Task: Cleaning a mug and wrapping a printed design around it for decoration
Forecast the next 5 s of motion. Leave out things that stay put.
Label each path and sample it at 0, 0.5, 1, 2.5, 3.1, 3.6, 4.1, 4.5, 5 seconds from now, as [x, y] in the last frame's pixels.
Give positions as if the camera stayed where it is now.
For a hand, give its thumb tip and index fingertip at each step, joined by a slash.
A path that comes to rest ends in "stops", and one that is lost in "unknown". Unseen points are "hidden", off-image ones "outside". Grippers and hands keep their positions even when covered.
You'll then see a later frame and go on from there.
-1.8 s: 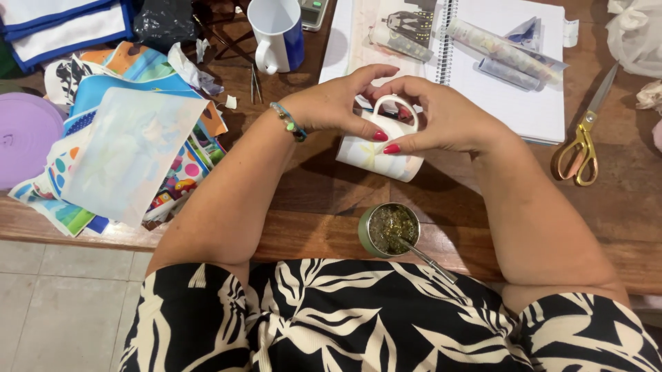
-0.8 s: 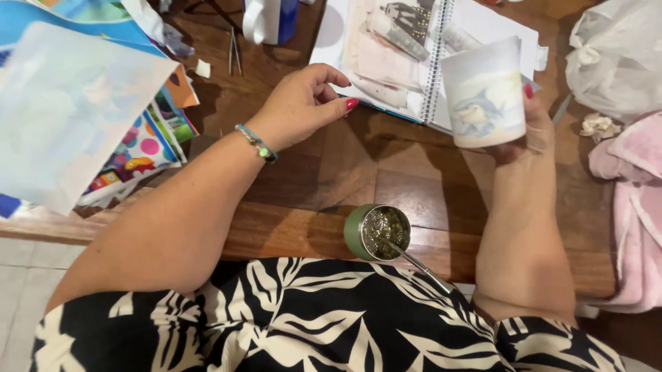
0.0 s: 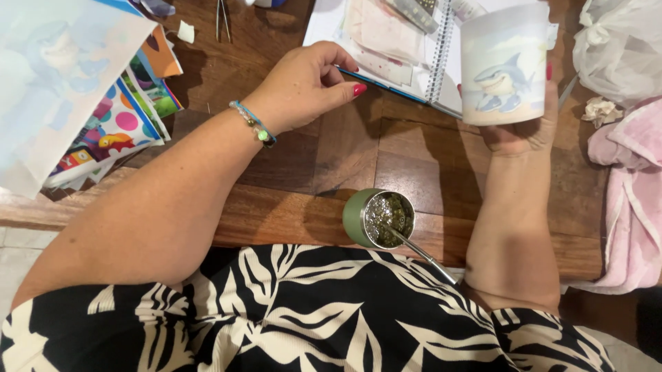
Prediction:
white mug wrapped in shark print paper: [504, 65] [481, 65] [479, 69] [378, 132] [375, 129] [374, 129] [378, 129] [378, 121] [375, 117]
left hand: [359, 90]/[353, 76] [360, 92]/[354, 80] [366, 103]/[359, 88] [359, 163]/[385, 80] [361, 154]/[367, 88] [361, 150]/[369, 102] [362, 147]/[371, 99] [365, 143]/[384, 90] [359, 148]/[385, 87]
right hand: [556, 80]/[525, 44] [523, 73]/[499, 50] [484, 76]/[477, 48] [388, 135]/[388, 89] [388, 128]/[372, 111] [382, 124]/[370, 97] [383, 122]/[378, 99] [412, 127]/[391, 93] [411, 157]/[426, 65]

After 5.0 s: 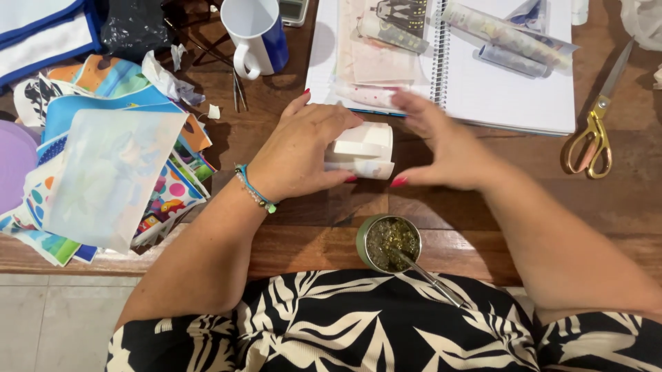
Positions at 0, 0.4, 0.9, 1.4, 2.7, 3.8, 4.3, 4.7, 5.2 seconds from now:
left hand: [351, 180]/[360, 123] [353, 177]/[363, 119] [364, 174]/[360, 130] [365, 155]/[365, 139] [367, 152]/[367, 133] [350, 189]/[352, 127] [352, 191]/[352, 129] stops
right hand: [396, 182]/[396, 94] [372, 188]/[378, 116] [376, 183]/[375, 120] [372, 181]/[377, 119] [376, 182]/[377, 121] [376, 168]/[379, 145] [375, 161]/[382, 145] [377, 160]/[382, 143] [382, 205]/[381, 116]

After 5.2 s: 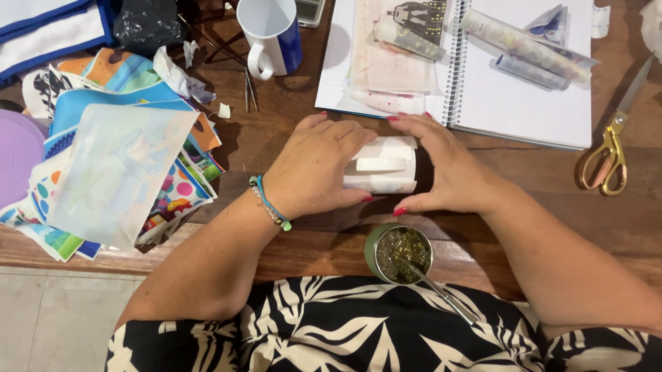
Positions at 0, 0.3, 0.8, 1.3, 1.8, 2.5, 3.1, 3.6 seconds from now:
white mug wrapped in shark print paper: [379, 165] [379, 166] [377, 165] [375, 167] [374, 168] [373, 163] [368, 164] [326, 171]
left hand: [364, 198]/[370, 138] [364, 200]/[372, 140] [363, 199]/[368, 139] [364, 200]/[369, 139] [361, 195]/[368, 138] [361, 191]/[365, 133] [373, 162]/[339, 152] [296, 164]/[328, 149]
right hand: [393, 215]/[396, 124] [389, 209]/[395, 133] outside/[577, 354] outside [441, 174]/[437, 154] [427, 144]/[427, 124] [440, 137]/[438, 124] [449, 280]/[410, 218]

